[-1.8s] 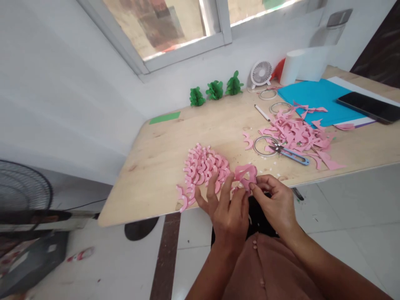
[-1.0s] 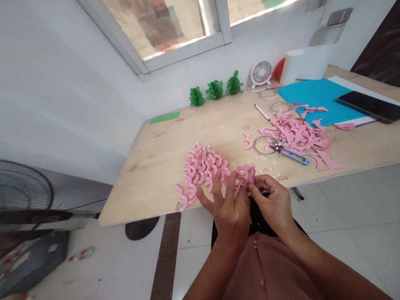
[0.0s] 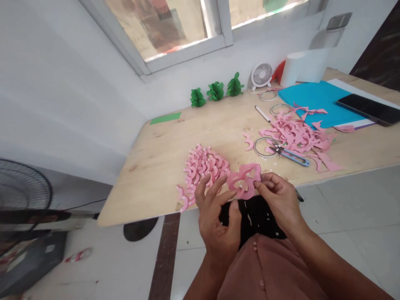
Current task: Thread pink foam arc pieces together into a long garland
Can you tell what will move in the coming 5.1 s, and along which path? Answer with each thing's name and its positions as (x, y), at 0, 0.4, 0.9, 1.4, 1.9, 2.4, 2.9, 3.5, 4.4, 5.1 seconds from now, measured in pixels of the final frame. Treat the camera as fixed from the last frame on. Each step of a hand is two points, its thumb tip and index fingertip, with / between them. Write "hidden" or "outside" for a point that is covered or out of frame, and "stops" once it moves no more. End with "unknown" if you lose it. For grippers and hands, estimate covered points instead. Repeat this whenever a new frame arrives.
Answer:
left hand: (231, 201)/(238, 194) (224, 185)/(227, 185) (227, 187)/(228, 184) (243, 191)/(241, 180) (238, 188)/(236, 182) (235, 187)/(234, 182) (234, 190)/(233, 182) (233, 188)/(231, 182) (236, 192)/(234, 186) (235, 209)/(241, 204)
right hand: (254, 182)/(255, 182) (256, 178)/(258, 177) (258, 175)/(260, 174) (256, 176)/(257, 175) (253, 176)/(253, 174) (254, 179)/(250, 175) (248, 182)/(245, 182) (245, 185)/(244, 187) (245, 182)/(240, 179) (244, 182)/(242, 184)

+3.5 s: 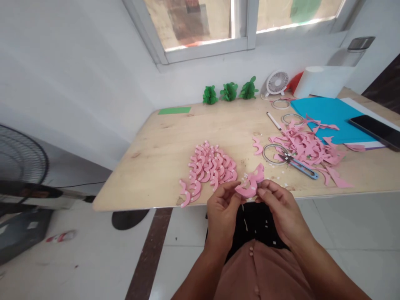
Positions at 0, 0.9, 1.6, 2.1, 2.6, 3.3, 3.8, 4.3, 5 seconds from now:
left hand: (243, 190)/(240, 184) (245, 195)/(243, 189) (243, 212)/(251, 207) (247, 200)/(253, 196) (248, 196)/(253, 196) (248, 193)/(252, 196) (244, 196)/(249, 198) (248, 193)/(249, 198) (246, 197)/(246, 201)
right hand: (256, 189)/(254, 190) (256, 186)/(250, 182) (255, 186)/(251, 188) (255, 189)/(257, 200) (253, 189)/(256, 198) (252, 188)/(255, 197) (252, 188)/(254, 197) (251, 190)/(254, 201) (250, 188)/(250, 197)

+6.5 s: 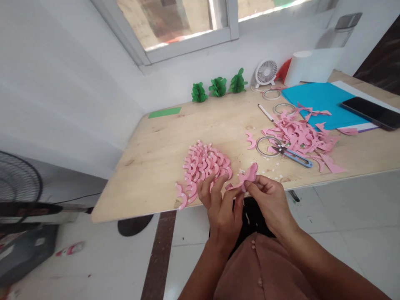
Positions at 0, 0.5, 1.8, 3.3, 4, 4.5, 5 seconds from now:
left hand: (239, 194)/(241, 193) (240, 192)/(241, 193) (241, 192)/(240, 192) (238, 205)/(240, 212) (239, 189)/(236, 181) (240, 190)/(235, 181) (235, 193)/(235, 187)
right hand: (244, 183)/(243, 186) (242, 184)/(246, 192) (246, 185)/(249, 195) (247, 180)/(248, 186) (245, 185)/(246, 190) (246, 184)/(241, 186) (245, 187)/(246, 188)

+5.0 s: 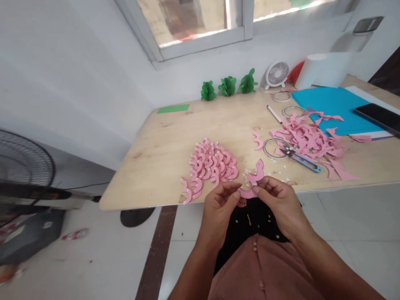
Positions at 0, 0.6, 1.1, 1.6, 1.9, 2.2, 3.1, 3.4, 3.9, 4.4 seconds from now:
left hand: (241, 192)/(241, 186) (254, 207)/(251, 190) (250, 199)/(248, 190) (251, 203)/(250, 191) (251, 204)/(252, 193) (251, 205)/(252, 194) (249, 201)/(248, 196) (249, 201)/(248, 197) (246, 198)/(244, 195) (247, 196)/(245, 192)
right hand: (252, 187)/(253, 188) (254, 189)/(254, 194) (256, 188)/(252, 192) (253, 190)/(251, 196) (252, 193)/(252, 198) (251, 194)/(253, 199) (255, 202)/(251, 195) (255, 201)/(250, 195) (256, 194)/(252, 199) (250, 194)/(251, 204)

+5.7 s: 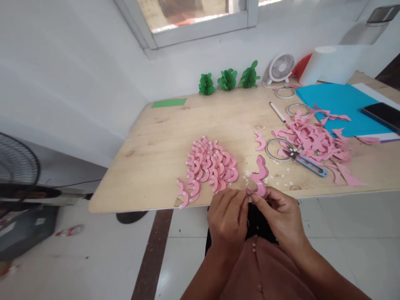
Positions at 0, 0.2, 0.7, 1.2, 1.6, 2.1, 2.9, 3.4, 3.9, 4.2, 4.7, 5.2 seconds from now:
pink double-arc foam piece: (259, 177) (259, 178) (257, 181) (259, 179) (257, 180) (254, 184) (254, 187) (256, 188) (256, 187) (255, 188) (252, 188) (252, 191)
left hand: (245, 201)/(252, 192) (245, 201)/(253, 193) (244, 203)/(251, 198) (244, 202)/(251, 196) (245, 203)/(249, 201) (244, 207)/(243, 212) (246, 211)/(242, 218) (245, 208)/(248, 213) (245, 211)/(248, 210) (246, 211)/(248, 211) (244, 212)/(246, 214) (246, 212)/(249, 215)
right hand: (252, 196)/(251, 203) (251, 198)/(251, 204) (251, 202)/(253, 210) (252, 198)/(253, 207) (252, 199)/(255, 208) (250, 206)/(256, 215) (251, 209)/(258, 218) (252, 208)/(255, 216) (252, 205)/(256, 215) (250, 209)/(256, 218) (249, 212)/(256, 220) (250, 212)/(256, 222)

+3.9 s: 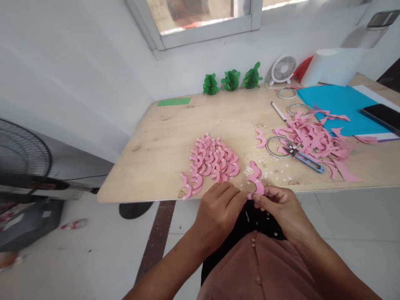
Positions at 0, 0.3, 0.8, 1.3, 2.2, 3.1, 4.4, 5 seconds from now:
pink double-arc foam piece: (256, 179) (255, 180) (252, 180) (252, 183) (256, 182) (264, 177) (255, 179) (254, 183)
left hand: (245, 200)/(247, 200) (246, 201)/(247, 201) (244, 201)/(246, 204) (245, 201)/(249, 204) (241, 186)/(245, 182) (244, 178)/(250, 173) (257, 193)/(257, 183) (258, 198)/(260, 189)
right hand: (251, 195)/(255, 206) (249, 198)/(255, 207) (249, 201)/(255, 210) (249, 202)/(255, 212) (253, 197)/(256, 207) (260, 192)/(260, 196) (264, 187)/(260, 198) (265, 195)/(259, 188)

